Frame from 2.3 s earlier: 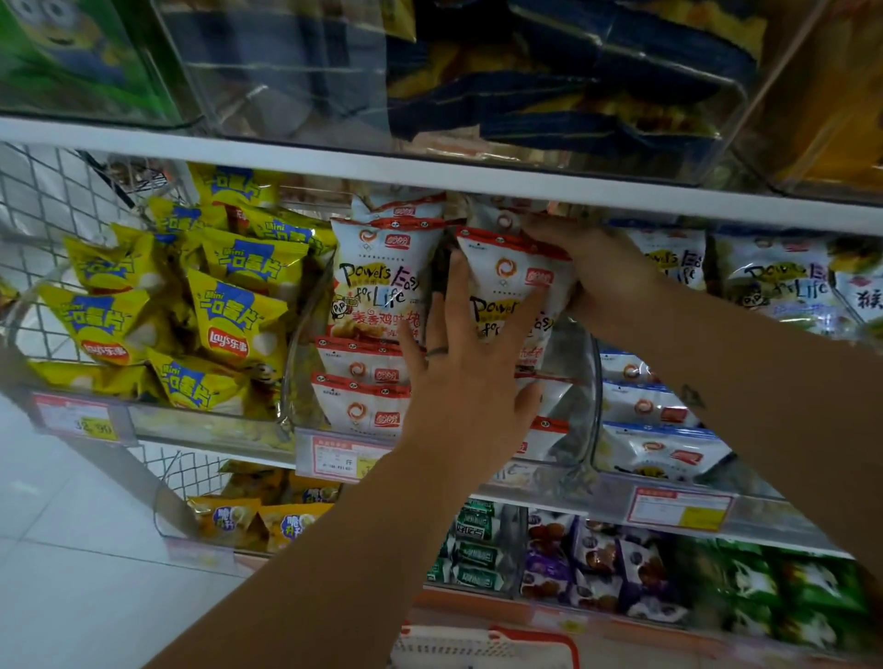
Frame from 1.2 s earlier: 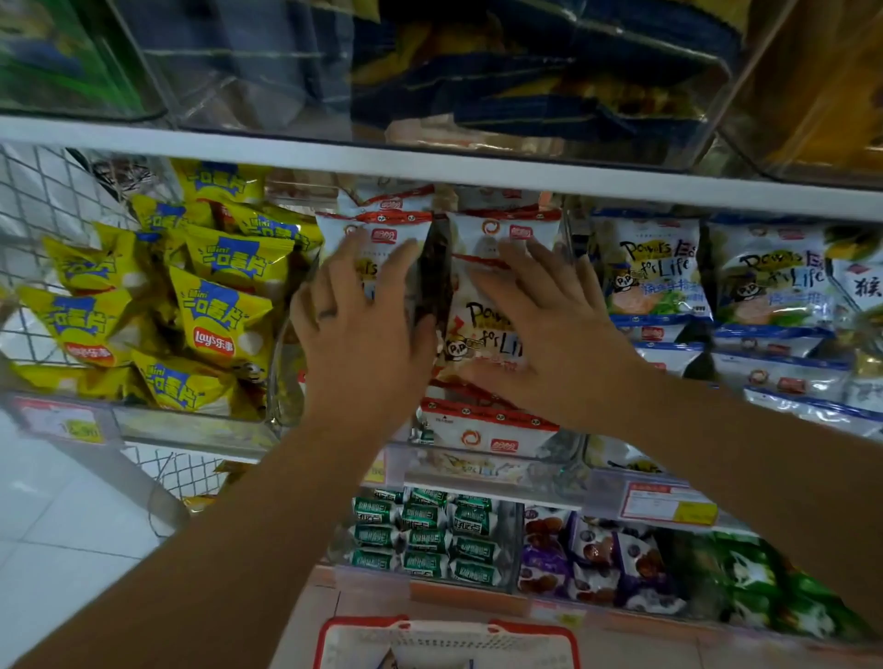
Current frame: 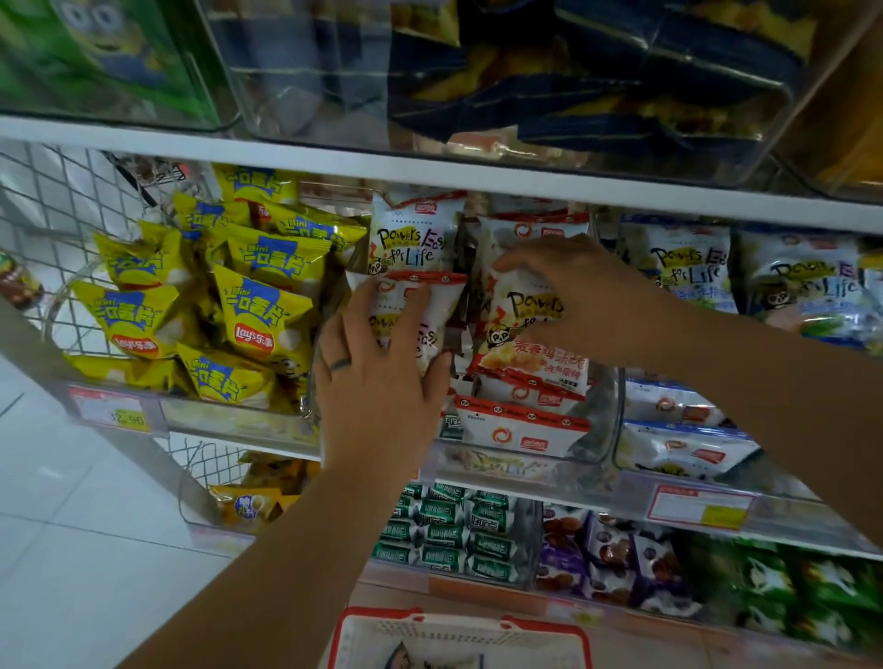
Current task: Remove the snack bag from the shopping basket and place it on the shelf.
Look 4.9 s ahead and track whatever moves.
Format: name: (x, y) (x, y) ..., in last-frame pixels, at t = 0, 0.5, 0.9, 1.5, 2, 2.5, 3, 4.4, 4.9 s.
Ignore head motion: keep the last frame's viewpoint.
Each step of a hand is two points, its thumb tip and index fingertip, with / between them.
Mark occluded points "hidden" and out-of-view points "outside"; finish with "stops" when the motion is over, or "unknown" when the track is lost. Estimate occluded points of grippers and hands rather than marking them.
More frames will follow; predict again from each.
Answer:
red and white snack bag: (535, 324) (538, 352) (544, 367) (550, 362) stops
blue and white snack bag: hidden hidden hidden hidden hidden outside outside outside (658, 611)
red and white snack bag: (404, 328) (405, 311) (410, 311) (403, 324) (397, 336) stops
left hand: (440, 356)/(412, 298) (440, 334)/(410, 286) (447, 314)/(406, 255) (464, 280)/(453, 246) (408, 626)/(414, 582) outside outside outside (652, 527)/(603, 526)
right hand: (516, 341)/(490, 267) (517, 351)/(491, 295) (497, 307)/(503, 243) (468, 280)/(468, 252) outside/(448, 661) outside outside/(430, 648) outside/(525, 640) outside

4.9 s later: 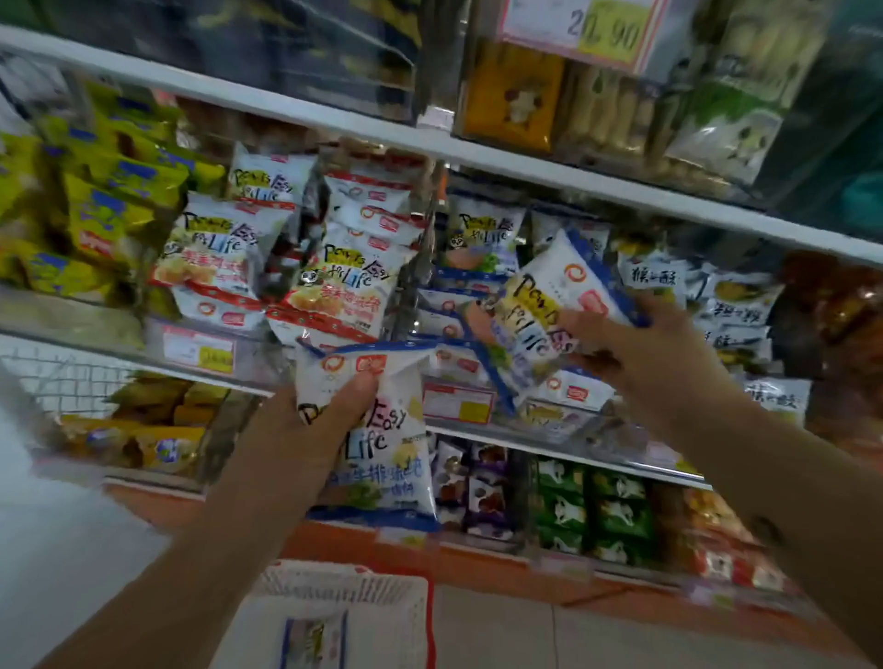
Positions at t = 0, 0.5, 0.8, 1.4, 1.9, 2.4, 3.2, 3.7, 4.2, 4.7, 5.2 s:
blue and white snack bag: (370, 435) (472, 395) (475, 388) (472, 336) (488, 264) (491, 274) (488, 269) (487, 244) stops
blue and white snack bag: (549, 314) (574, 277) (573, 260) (594, 291) (572, 288) (570, 287) (563, 299) (585, 299) stops
left hand: (371, 372)/(366, 397) (473, 343)/(472, 361) (475, 333)/(474, 350) (453, 278)/(446, 293) (477, 214)/(451, 215) (523, 310)/(520, 242) (524, 284)/(512, 224) (451, 338)/(457, 305) outside/(236, 661) (289, 665)/(284, 657) (293, 668)/outside
right hand: (561, 323)/(575, 302) (580, 260)/(601, 229) (594, 236)/(607, 218) (597, 261)/(623, 221) (562, 278)/(580, 227) (533, 316)/(547, 246) (528, 344)/(537, 273) (475, 412)/(466, 392) outside/(334, 668) (325, 655)/(346, 645) (307, 668)/(318, 646)

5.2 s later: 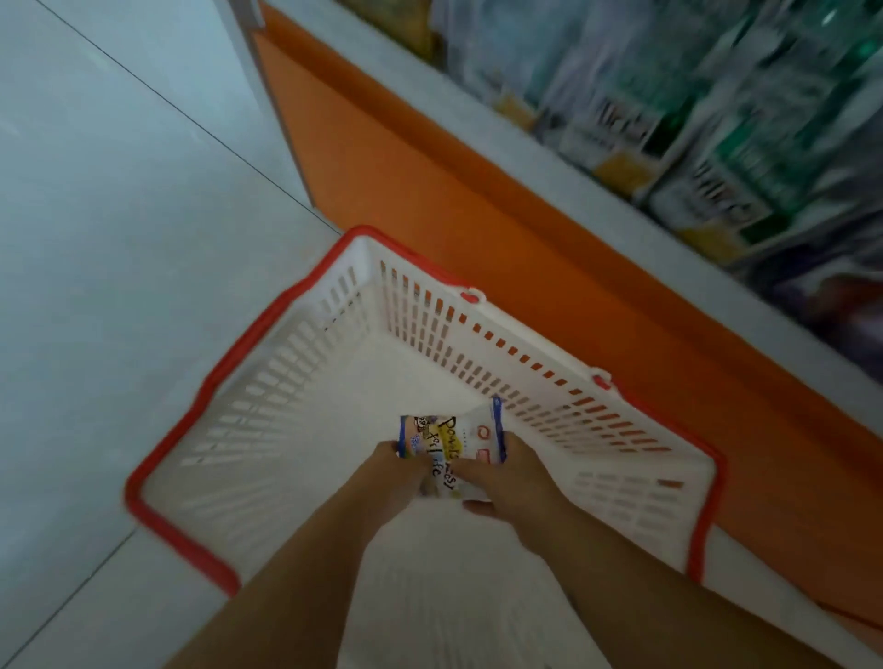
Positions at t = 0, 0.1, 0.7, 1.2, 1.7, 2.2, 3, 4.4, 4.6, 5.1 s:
left hand: (424, 455)/(411, 449) (426, 470)/(383, 441) unknown
right hand: (448, 469)/(465, 446) (455, 487)/(476, 449) unknown

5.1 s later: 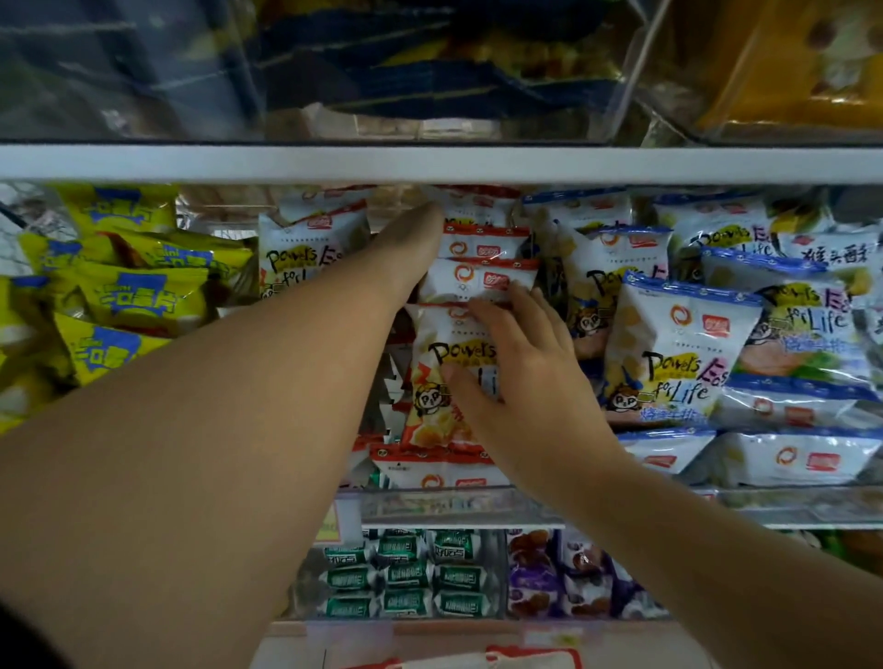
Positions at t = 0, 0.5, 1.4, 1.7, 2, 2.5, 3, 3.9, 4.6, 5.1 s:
red and white snack bag: (455, 379) (459, 380) (476, 374) stops
red and white snack bag: (276, 361) (276, 361) (263, 379) (260, 352) (222, 342) (276, 369) (299, 361) (290, 362) (298, 358) (291, 368)
right hand: (440, 360)/(468, 296) (450, 357)/(476, 275) (288, 431)/(283, 341) (253, 398)/(344, 294) (218, 382)/(250, 333) (284, 376)/(300, 337) (321, 280)/(307, 296) (295, 270)/(326, 239) (274, 298)/(318, 248) (302, 400)/(291, 309)

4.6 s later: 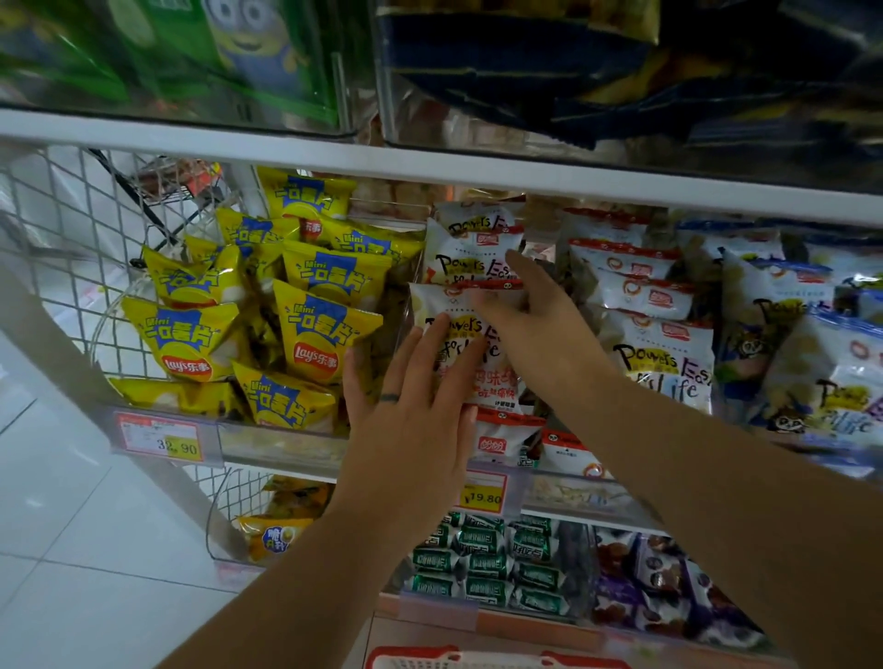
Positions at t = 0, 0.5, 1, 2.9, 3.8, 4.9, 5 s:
blue and white snack bag: (825, 383) (825, 383) (825, 383) (783, 380) (774, 384) stops
red and white snack bag: (469, 345) (461, 353) (433, 349) stops
left hand: (465, 411)/(465, 352) (454, 434)/(460, 364) (712, 469)/(715, 385) (775, 465)/(756, 387) outside outside outside
right hand: (469, 290)/(495, 250) (479, 383)/(476, 301) (741, 438)/(710, 396) (800, 271)/(752, 299) outside outside outside

